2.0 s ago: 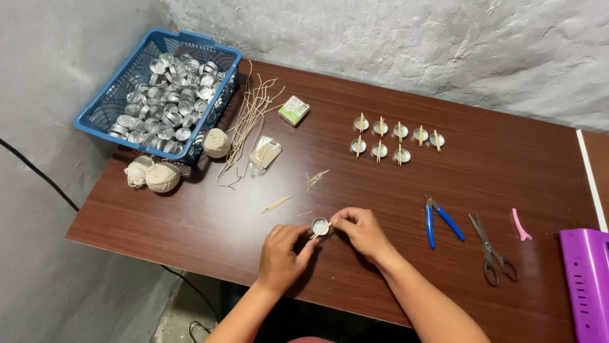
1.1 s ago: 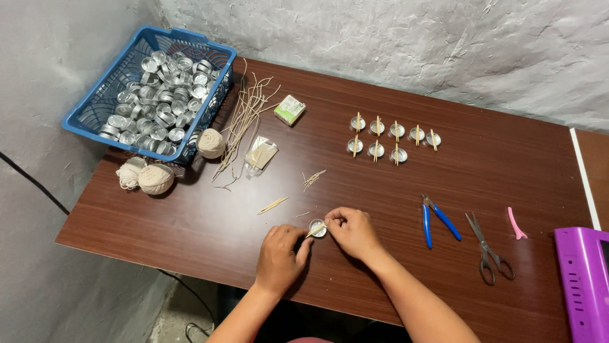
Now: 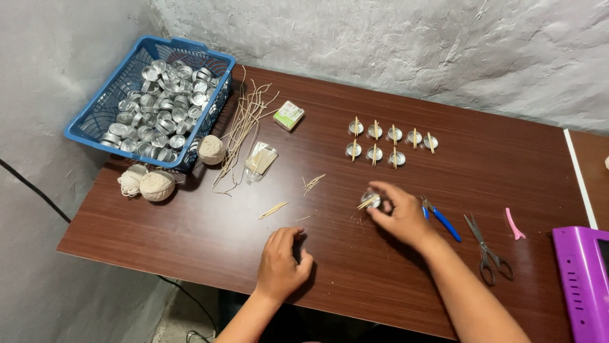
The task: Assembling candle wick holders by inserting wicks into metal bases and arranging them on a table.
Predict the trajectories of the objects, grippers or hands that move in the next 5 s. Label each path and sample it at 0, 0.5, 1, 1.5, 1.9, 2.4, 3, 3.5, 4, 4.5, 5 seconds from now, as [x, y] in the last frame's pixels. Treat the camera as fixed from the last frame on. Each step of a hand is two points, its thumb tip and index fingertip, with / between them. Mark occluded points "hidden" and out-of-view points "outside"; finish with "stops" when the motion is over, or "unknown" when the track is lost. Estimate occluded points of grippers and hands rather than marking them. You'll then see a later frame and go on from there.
metal tealight cup with toothpicks and wick: [370, 200] [425, 163] [422, 165] [421, 165] [418, 163] stops
right hand: [370, 212]/[370, 185] [426, 173]/[426, 152] [420, 177]/[436, 167] [429, 165]/[429, 173] [427, 158]/[426, 165] [425, 164]/[428, 172] [415, 167]/[419, 179] [416, 165]/[418, 177] [419, 164]/[421, 178] [389, 256]/[387, 242] [390, 268]/[393, 247]

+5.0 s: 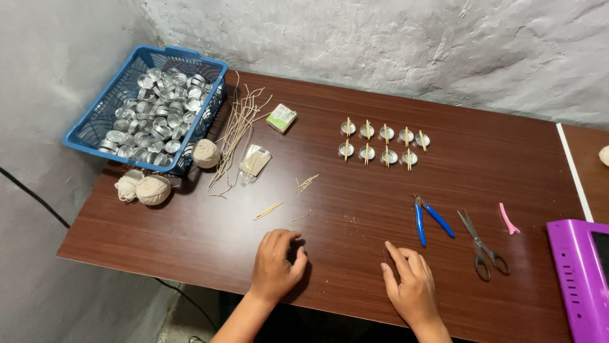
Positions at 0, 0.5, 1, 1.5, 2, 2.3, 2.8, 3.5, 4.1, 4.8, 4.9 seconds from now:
pair of wooden toothpicks: [267, 211] [270, 209] [262, 202] [286, 227] hidden hidden hidden hidden [314, 242] stops
short wick piece: hidden hidden hidden hidden hidden hidden [309, 180] [325, 202] [319, 237] [318, 242] [318, 243]
left hand: [299, 249]/[299, 236] [257, 216]/[260, 217] [259, 204]/[261, 206] [287, 231]/[289, 229] [286, 244]/[289, 241] [286, 244]/[289, 242] [287, 244]/[288, 242] [288, 238]/[289, 236] [317, 247]/[319, 244] stops
right hand: [385, 266]/[388, 244] [385, 265]/[389, 246] [385, 265]/[388, 246] [385, 265]/[389, 246] [346, 212]/[341, 203] [314, 183]/[308, 176] [312, 179]/[316, 177] [329, 207]/[327, 199] [324, 233]/[321, 232] [320, 236]/[317, 236] [320, 238]/[317, 238]

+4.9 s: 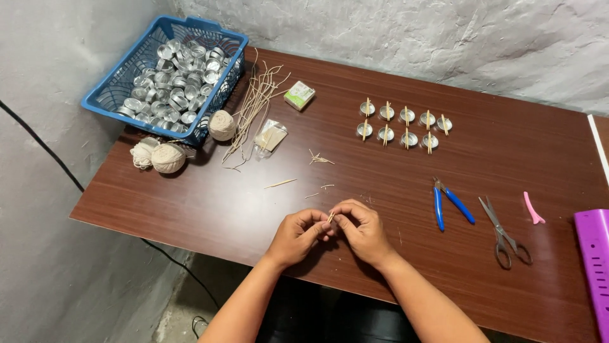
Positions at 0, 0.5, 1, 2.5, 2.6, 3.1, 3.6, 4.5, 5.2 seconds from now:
right hand: [334, 213]/[331, 213] [334, 219]/[334, 203] [335, 221]/[334, 200] [331, 216]/[327, 216] [331, 214]/[328, 214] [332, 211]/[329, 211] [332, 212]/[328, 212] [418, 181]/[416, 169] [392, 279]/[401, 259]

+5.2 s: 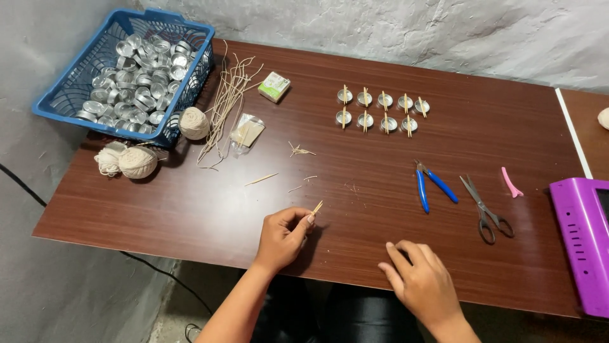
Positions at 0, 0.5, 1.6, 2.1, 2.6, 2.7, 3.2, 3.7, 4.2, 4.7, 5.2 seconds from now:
pair of wooden toothpicks: [315, 211] [316, 211] [327, 223] [327, 221] [324, 223] [323, 223] [329, 226] [328, 225] [330, 225] [325, 223] [324, 226]
short wick piece: [315, 212] [316, 213] [326, 226] [326, 225] [324, 226] [325, 226] [330, 231] [328, 228] [330, 229] [325, 226] [325, 230]
left hand: [311, 217]/[315, 223] [312, 217]/[315, 223] [319, 227]/[326, 217] [317, 228]/[325, 220] [316, 227]/[325, 220] [317, 226]/[326, 219] [318, 233]/[329, 230] [321, 228]/[329, 223] [318, 233]/[329, 228] [318, 226]/[325, 222] [316, 227]/[324, 225]
right hand: [381, 266]/[388, 245] [373, 291]/[375, 289] [333, 220]/[330, 223] [331, 222]/[330, 226] [328, 222]/[331, 221] [325, 221]/[328, 220] [332, 223]/[333, 230] [330, 217]/[331, 223] [331, 218]/[331, 225] [333, 224]/[326, 220] [329, 225]/[329, 224]

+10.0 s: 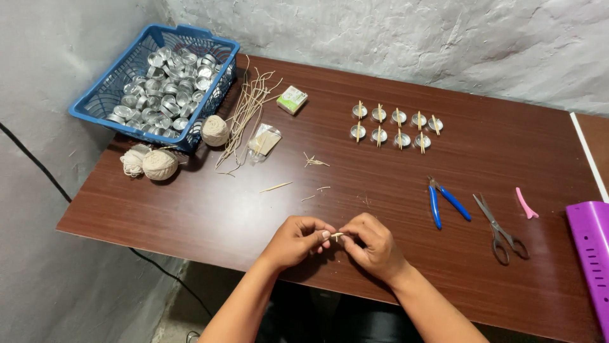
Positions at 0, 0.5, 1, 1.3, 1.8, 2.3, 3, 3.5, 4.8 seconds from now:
pair of wooden toothpicks: [336, 234] [335, 235] [335, 235] [336, 234] [338, 231] [343, 233] [341, 240] [339, 230] [347, 219]
short wick piece: [337, 238] [336, 237] [335, 237] [336, 237] [340, 234] [346, 236] [342, 244] [335, 227] [350, 219]
left hand: [329, 234]/[334, 231] [330, 234]/[335, 230] [330, 234]/[335, 229] [330, 232]/[335, 229] [330, 231]/[336, 228] [341, 239]/[342, 239] [338, 244]/[340, 240] [338, 234]/[339, 233] [341, 237]/[341, 227]

